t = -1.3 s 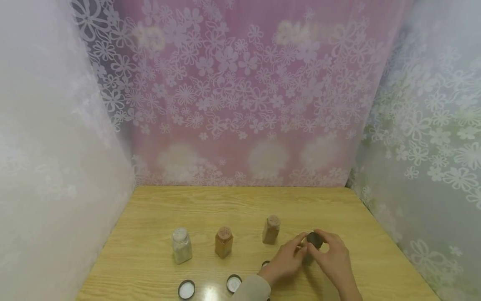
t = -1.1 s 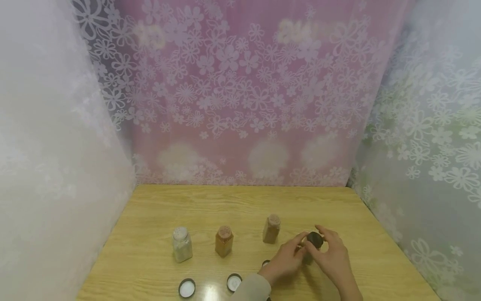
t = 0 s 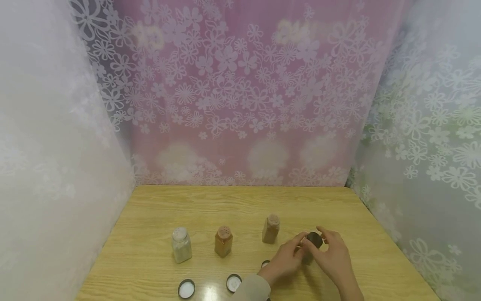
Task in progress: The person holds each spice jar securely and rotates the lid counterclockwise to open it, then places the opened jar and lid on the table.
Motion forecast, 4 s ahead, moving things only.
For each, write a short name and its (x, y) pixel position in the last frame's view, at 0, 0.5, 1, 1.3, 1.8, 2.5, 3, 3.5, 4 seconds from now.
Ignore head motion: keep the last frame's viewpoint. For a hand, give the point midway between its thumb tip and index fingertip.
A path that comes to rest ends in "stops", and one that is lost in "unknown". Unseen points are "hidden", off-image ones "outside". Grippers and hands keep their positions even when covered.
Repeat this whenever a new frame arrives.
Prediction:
black jar lid: (314, 240) (315, 239) (314, 239) (314, 239) (314, 238) (314, 239) (314, 239) (315, 240) (319, 249)
right hand: (315, 235) (315, 234) (319, 235) (317, 236) (317, 235) (317, 236) (316, 237) (317, 237) (321, 248)

